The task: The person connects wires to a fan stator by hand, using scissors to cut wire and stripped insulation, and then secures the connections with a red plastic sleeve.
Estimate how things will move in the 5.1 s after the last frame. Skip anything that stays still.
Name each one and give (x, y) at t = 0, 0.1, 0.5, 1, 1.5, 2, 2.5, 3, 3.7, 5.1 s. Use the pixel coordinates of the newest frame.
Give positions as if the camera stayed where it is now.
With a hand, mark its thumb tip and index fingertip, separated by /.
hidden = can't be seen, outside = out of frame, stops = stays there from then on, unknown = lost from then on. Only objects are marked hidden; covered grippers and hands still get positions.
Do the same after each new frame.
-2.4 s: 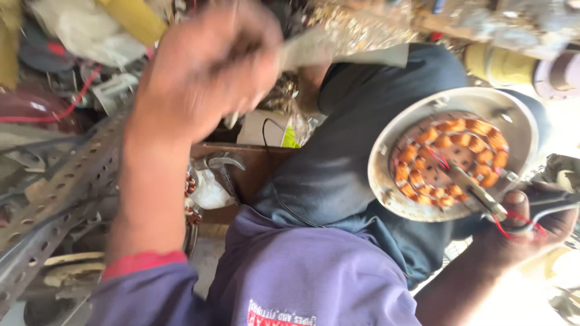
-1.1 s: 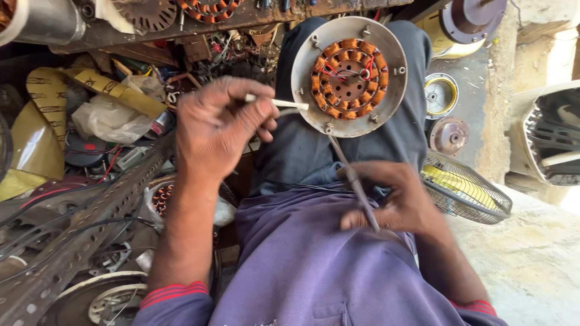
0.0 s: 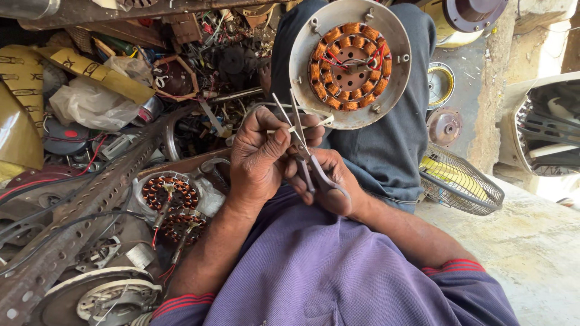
scissors with grey handles: (305, 154) (305, 155) (308, 157) (310, 151) (296, 149) (292, 162) (324, 145) (301, 149) (302, 141) (304, 166)
long white insulation sleeve: (317, 123) (318, 122) (327, 133) (324, 130) (314, 127) (225, 89) (283, 113) (283, 112) (325, 99) (260, 116)
left hand: (282, 130)/(281, 128) (280, 128)/(280, 127) (291, 141)/(291, 140) (293, 140)/(290, 139) (283, 137)/(280, 135) (201, 113)/(211, 104) (261, 123)/(261, 109) (296, 112)/(288, 101) (346, 83)/(343, 83) (248, 137)/(260, 127)
right hand: (331, 195)/(292, 176) (326, 197)/(292, 178) (322, 195)/(294, 181) (317, 177)/(290, 170) (303, 196)/(283, 170) (306, 221)/(282, 180) (319, 200)/(310, 162) (307, 197)/(299, 153) (318, 199)/(305, 163) (332, 225)/(287, 191)

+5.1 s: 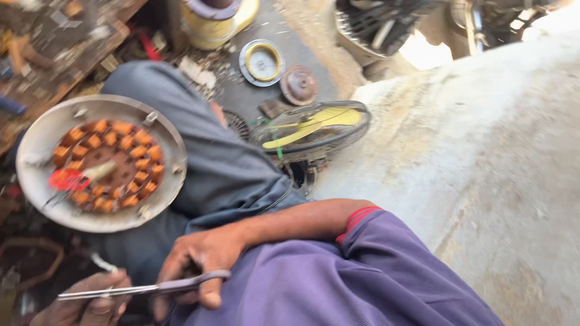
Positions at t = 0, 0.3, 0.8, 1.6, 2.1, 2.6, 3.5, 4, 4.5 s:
scissors with grey handles: (152, 288) (148, 272) (161, 274) (165, 278) (161, 278) (165, 254) (197, 209) (224, 191) (227, 189)
long white insulation sleeve: (104, 264) (122, 256) (133, 256) hidden hidden (84, 320) (93, 316) (165, 272) (168, 259)
short white sleeve piece: hidden hidden hidden hidden hidden (166, 295) (150, 244) (21, 68) hidden
left hand: (110, 291)/(116, 270) (120, 277)/(132, 264) (142, 275)/(150, 264) (156, 281)/(164, 269) (158, 280)/(166, 272) (166, 307)/(178, 302) (147, 249)/(152, 238) (14, 67)/(20, 64) outside
right hand: (216, 306)/(166, 313) (199, 296)/(167, 300) (217, 298)/(168, 297) (227, 300)/(176, 307) (215, 305)/(173, 303) (186, 307)/(175, 285) (197, 262)/(191, 235) (211, 239)/(212, 214) (209, 232)/(204, 204)

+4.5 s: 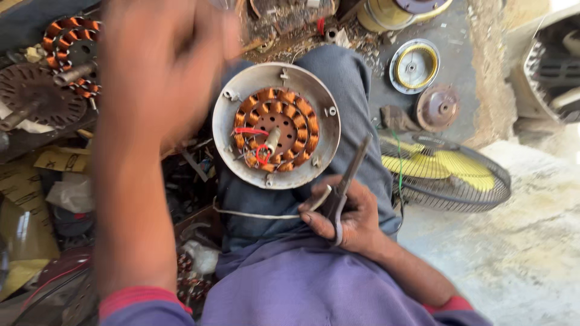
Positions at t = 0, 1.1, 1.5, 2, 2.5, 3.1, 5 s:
scissors with grey handles: (342, 190) (232, 232) (235, 236) (236, 239) (273, 202) (267, 214) (353, 178)
long white insulation sleeve: (263, 216) (134, 231) (126, 255) (139, 234) (158, 231) (156, 234) (264, 219)
left hand: (240, 24)/(231, 33) (185, 221)/(179, 214) (184, 227)/(185, 222) (226, 227)/(226, 229) (245, 215)/(240, 220) (245, 232)/(238, 231) (245, 16)/(234, 29)
right hand: (305, 216)/(314, 190) (248, 287)/(227, 245) (264, 288)/(233, 255) (260, 258)/(234, 262) (274, 224)/(273, 220) (271, 228)/(262, 219) (316, 194)/(330, 174)

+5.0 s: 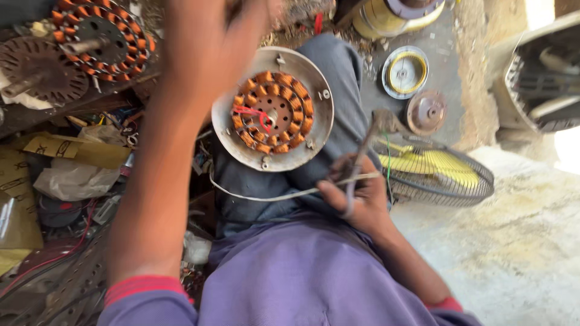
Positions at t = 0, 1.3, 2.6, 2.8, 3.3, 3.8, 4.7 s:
scissors with grey handles: (355, 170) (259, 230) (305, 209) (330, 198) (325, 193) (322, 190) (313, 184)
long white insulation sleeve: (272, 198) hidden hidden (133, 210) (152, 134) stops
short white sleeve piece: hidden hidden (214, 217) (68, 186) (229, 150) (284, 177) (298, 132)
left hand: (266, 4)/(255, 17) (225, 222)/(234, 208) (209, 230)/(215, 222) (64, 199)/(61, 200) (218, 153)/(217, 149) (270, 179)/(261, 167) (255, 131)/(255, 120)
right hand: (319, 184)/(333, 166) (291, 283)/(251, 253) (320, 282)/(277, 202) (344, 251)/(345, 196) (341, 226)/(336, 212) (271, 190)/(272, 173) (303, 141)/(305, 132)

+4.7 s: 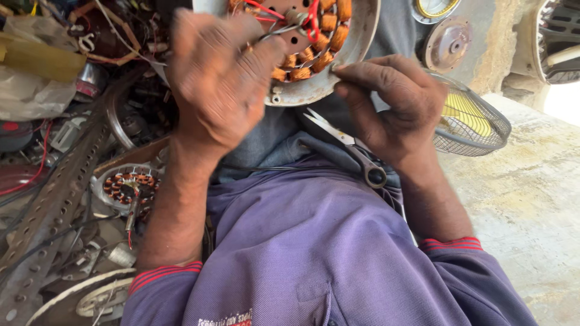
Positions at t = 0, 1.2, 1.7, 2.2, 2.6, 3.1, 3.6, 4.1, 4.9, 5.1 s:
copper-wound fan stator in round metal housing: (290, 23) (272, 4) (274, 6) (274, 6) (270, 5) (269, 13) (271, 18) (269, 23) (269, 24) (268, 19)
short white sleeve piece: (335, 68) (317, 51) (315, 58) (330, 50) (334, 51) (340, 40) (307, 42) (301, 51) (408, 34) (390, 28)
left hand: (272, 62)/(277, 43) (308, 54)/(305, 32) (306, 63)/(302, 42) (312, 63)/(303, 45) (302, 63)/(303, 27) (280, 55)/(272, 41) (290, 53)/(285, 37) (284, 59)/(280, 39) (288, 64)/(288, 40) (287, 74)/(290, 54)
right hand: (340, 83)/(348, 70) (323, 57)/(332, 42) (320, 60)/(325, 49) (337, 51)/(335, 34) (327, 55)/(331, 38) (332, 50)/(335, 36) (318, 62)/(318, 48) (323, 58)/(328, 36) (311, 63)/(317, 55) (307, 72)/(310, 61)

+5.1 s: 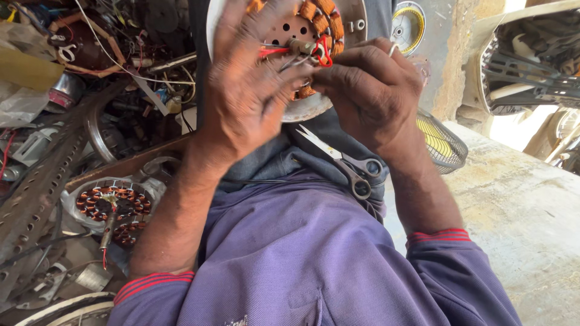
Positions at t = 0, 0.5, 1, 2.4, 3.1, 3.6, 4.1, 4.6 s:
copper-wound fan stator in round metal housing: (288, 34) (305, 33) (307, 28) (287, 37) (282, 40) stops
short white sleeve piece: (392, 50) (412, 56) (400, 46) hidden (368, 61) (364, 57) (360, 53) (385, 57)
left hand: (300, 83)/(305, 66) (287, 63)/(281, 55) (293, 68)/(284, 57) (302, 80)/(308, 46) (296, 88)/(296, 66) (293, 88)/(292, 68) (297, 89)/(298, 71) (294, 91)/(294, 77)
right hand: (317, 83)/(323, 72) (324, 87)/(337, 58) (325, 79)/(327, 59) (324, 71)/(319, 53) (330, 83)/(307, 62) (324, 74)/(328, 83) (320, 78)/(303, 59) (325, 91)/(325, 61)

